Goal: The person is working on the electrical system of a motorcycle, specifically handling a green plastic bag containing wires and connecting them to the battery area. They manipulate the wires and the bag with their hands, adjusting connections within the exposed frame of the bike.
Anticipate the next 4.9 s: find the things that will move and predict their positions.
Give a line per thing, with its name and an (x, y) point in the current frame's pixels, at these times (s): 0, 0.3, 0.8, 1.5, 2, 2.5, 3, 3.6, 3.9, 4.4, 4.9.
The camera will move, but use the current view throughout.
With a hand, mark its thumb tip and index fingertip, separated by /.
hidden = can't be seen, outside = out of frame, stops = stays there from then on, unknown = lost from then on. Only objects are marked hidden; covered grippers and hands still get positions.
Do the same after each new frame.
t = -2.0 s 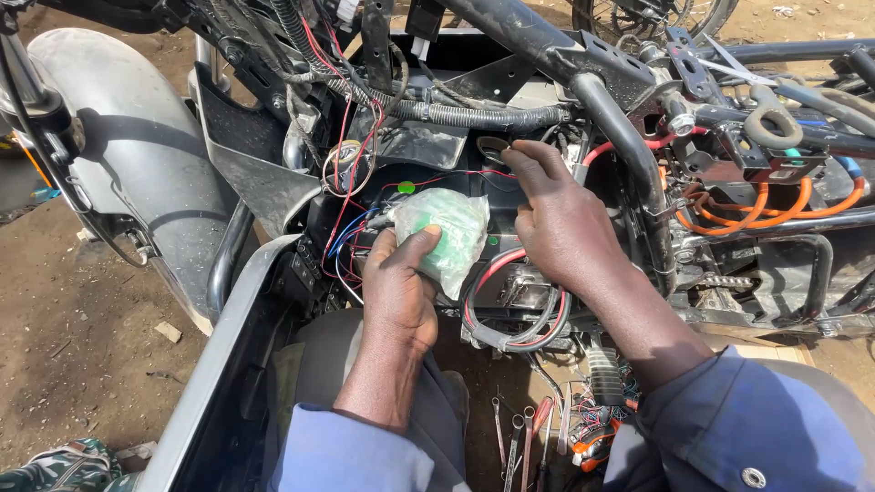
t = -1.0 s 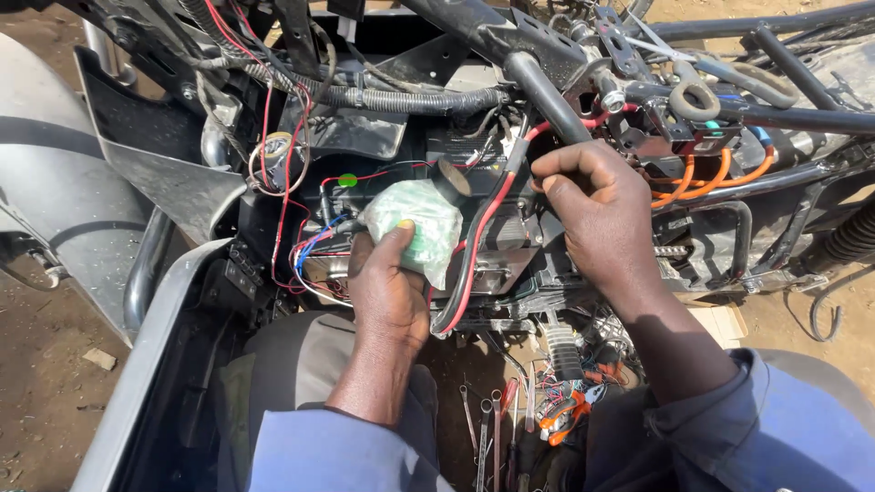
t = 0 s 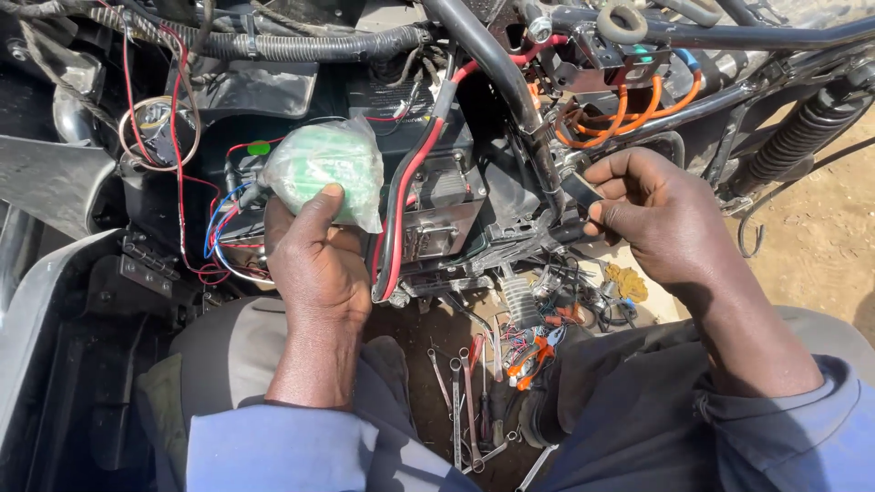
green device wrapped in clear plastic bag: (325, 169) (331, 172) (325, 177) (334, 180) (365, 184) (379, 177) (376, 195) (384, 204) (381, 205) (368, 201) (362, 216)
roll of black tape: (581, 191) (552, 275) hidden hidden hidden hidden hidden hidden hidden hidden hidden
thick red and black cable: (394, 225) (394, 225) (394, 225) (387, 261) (428, 293) (422, 294) (380, 302) stops
left hand: (332, 192)/(309, 181) (338, 196)/(307, 184) (334, 196)/(300, 181) (338, 220)/(309, 194) (347, 225)/(324, 189) (381, 218)/(359, 150) (354, 198)/(326, 180) (376, 193)/(341, 160) (368, 189)/(358, 152) (333, 179)/(337, 159) (333, 178)/(343, 172)
right hand: (596, 206)/(588, 179) (567, 283)/(549, 256) (537, 314)/(518, 291) (390, 291)/(384, 249) (435, 233)/(429, 239) (431, 235)/(434, 234) (427, 233)/(432, 233) (424, 237)/(381, 186) (416, 251)/(378, 177) (366, 272)/(377, 150) (392, 257)/(339, 155)

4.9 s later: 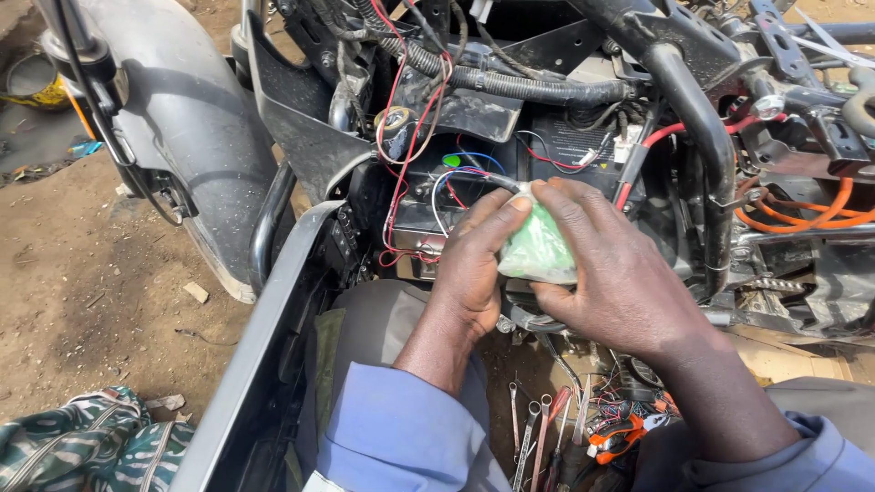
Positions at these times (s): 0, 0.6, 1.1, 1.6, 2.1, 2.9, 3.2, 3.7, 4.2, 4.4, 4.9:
green device wrapped in clear plastic bag: (537, 242) (562, 222) (572, 222) (519, 251) (508, 240) (511, 241) (479, 230) (484, 232) (514, 243) (513, 249) (535, 260)
thick red and black cable: (583, 325) (583, 325) (583, 325) (583, 325) (583, 325) (583, 325) (591, 308) (534, 320) (544, 326) stops
left hand: (524, 203)/(531, 199) (417, 195)/(416, 229) (515, 240)/(517, 239) (480, 225)/(493, 216) (458, 215)/(477, 209) (465, 213)/(491, 212) (443, 219)/(442, 190) (450, 220)/(444, 188) (479, 231)/(454, 170) (476, 233)/(454, 184) (512, 234)/(492, 193)
right hand: (551, 286)/(536, 185) (556, 268)/(566, 173) (561, 262)/(581, 175) (524, 299)/(532, 207) (555, 272)/(545, 265) (550, 272)/(546, 274) (575, 274)/(579, 224) (546, 339)/(535, 339) (528, 339)/(528, 305) (565, 299)/(541, 248) (568, 258)/(550, 237)

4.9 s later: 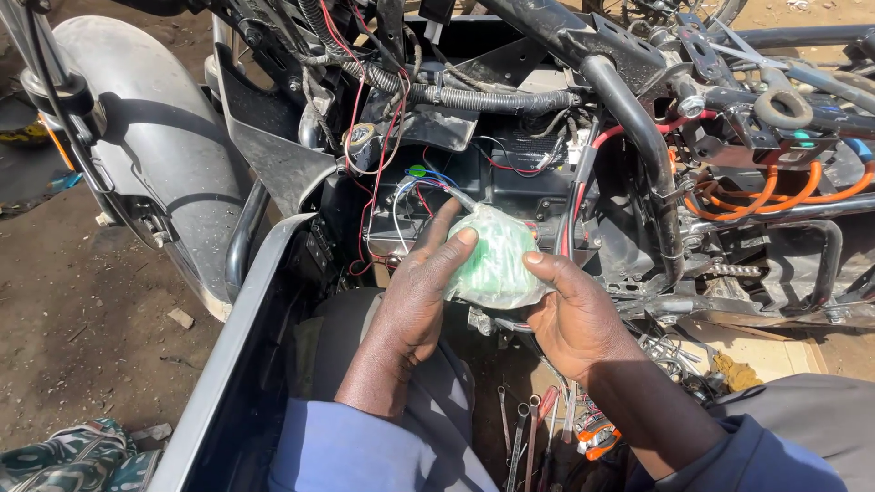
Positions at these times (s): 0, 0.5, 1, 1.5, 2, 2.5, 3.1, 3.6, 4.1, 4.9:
green device wrapped in clear plastic bag: (495, 258) (545, 219) (520, 237) (559, 228) (496, 234) (452, 218) (475, 215) (500, 243) (501, 233) (485, 238)
bunch of thin red wires: (379, 164) (379, 164) (371, 171) (372, 144) (376, 7) (353, 33) (348, 125) stops
left hand: (469, 234)/(454, 199) (466, 317)/(480, 313) (444, 218)/(448, 219) (463, 174)/(474, 133) (393, 69)/(439, 32) (359, 99)/(400, 4) (388, 258)/(389, 266) (406, 276)/(426, 270) (459, 249)/(477, 239) (424, 232)/(431, 191)
right hand: (523, 253)/(510, 237) (593, 228)/(552, 218) (569, 239)/(533, 215) (596, 234)/(560, 206) (540, 233)/(500, 219) (484, 210)/(481, 215) (515, 208)/(502, 210) (549, 227)/(520, 218) (557, 228)/(520, 214) (534, 236)/(493, 203)

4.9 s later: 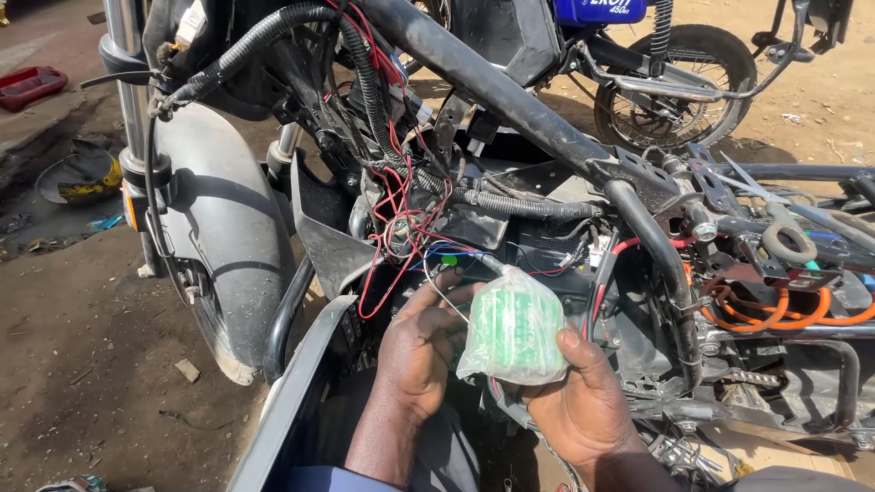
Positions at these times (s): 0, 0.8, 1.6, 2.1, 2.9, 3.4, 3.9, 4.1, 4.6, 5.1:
green device wrapped in clear plastic bag: (515, 328) (517, 309) (529, 221) (508, 172) (500, 175) (512, 175) (518, 169) (514, 173) (517, 193) (564, 222)
thick red and black cable: (506, 402) (506, 402) (506, 402) (506, 402) (506, 402) (506, 402) (506, 402) (506, 402) (496, 348) (446, 303)
left hand: (459, 317)/(466, 278) (461, 312)/(478, 280) (482, 200)/(507, 209) (470, 186)/(476, 185) (466, 167)/(474, 176) (484, 177)/(489, 172) (494, 180)/(495, 170) (488, 187)/(493, 178) (494, 210)/(489, 204) (543, 236)/(549, 226)
right hand: (565, 333)/(523, 294) (565, 324)/(538, 295) (569, 221)/(539, 235) (545, 161)/(519, 191) (542, 169)/(515, 203) (557, 170)/(525, 185) (575, 177)/(537, 190) (547, 232)/(547, 215) (540, 331)/(527, 273) (540, 343)/(543, 331)

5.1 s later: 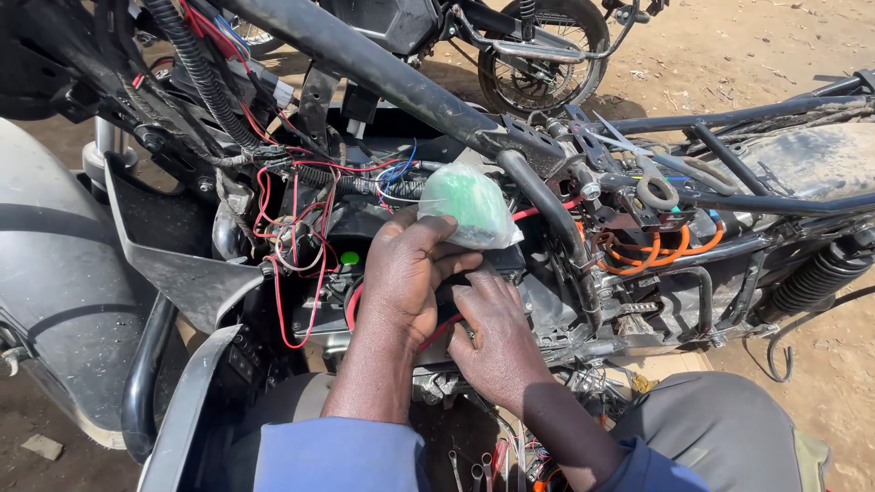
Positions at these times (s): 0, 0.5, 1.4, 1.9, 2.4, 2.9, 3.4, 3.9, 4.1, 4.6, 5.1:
green device wrapped in clear plastic bag: (468, 205) (486, 194) (493, 195) (498, 205) (507, 209) stops
thick red and black cable: (358, 312) (351, 292) stops
left hand: (450, 223)/(454, 211) (484, 208)/(477, 202) (479, 194)/(484, 187) (484, 189)/(487, 194) (491, 191)/(493, 195) (492, 183)/(495, 196) (496, 219)/(464, 203) (499, 217)/(481, 182) (498, 228)/(480, 180) (489, 236)/(479, 181) (501, 232)/(477, 182)
right hand: (464, 332)/(465, 320) (478, 344)/(492, 344) (479, 336)/(475, 341) (497, 327)/(482, 322) (499, 325)/(486, 320) (505, 325)/(493, 320) (515, 316)/(501, 310) stops

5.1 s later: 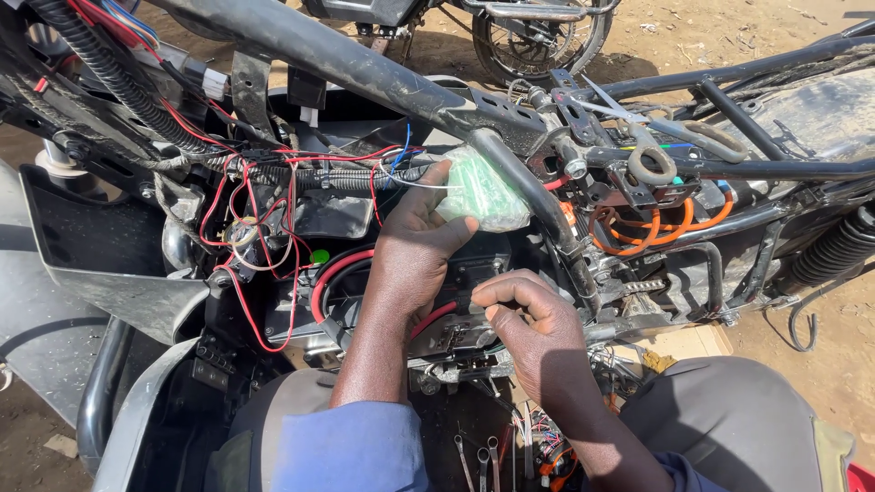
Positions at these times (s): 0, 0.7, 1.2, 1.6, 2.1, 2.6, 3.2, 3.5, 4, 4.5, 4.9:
green device wrapped in clear plastic bag: (483, 190) (487, 190) (490, 199) (503, 209) (504, 204) (510, 203) (509, 204) (508, 208) stops
left hand: (476, 220)/(451, 165) (485, 224)/(457, 166) (473, 232)/(453, 174) (493, 244)/(472, 183) (495, 228)/(469, 183) (506, 226)/(482, 177) (492, 218)/(480, 175) (487, 223)/(480, 176) (492, 222)/(488, 175) (490, 237)/(493, 179) (485, 234)/(481, 181)
right hand: (492, 311)/(475, 304) (547, 209)/(546, 162) (641, 211)/(609, 199) (630, 255)/(633, 275) (630, 263)/(622, 278) (612, 237)/(584, 222) (569, 224)/(556, 202) (566, 215)/(555, 192) (580, 216)/(564, 195) (581, 221)/(568, 209) (578, 222)/(568, 210)

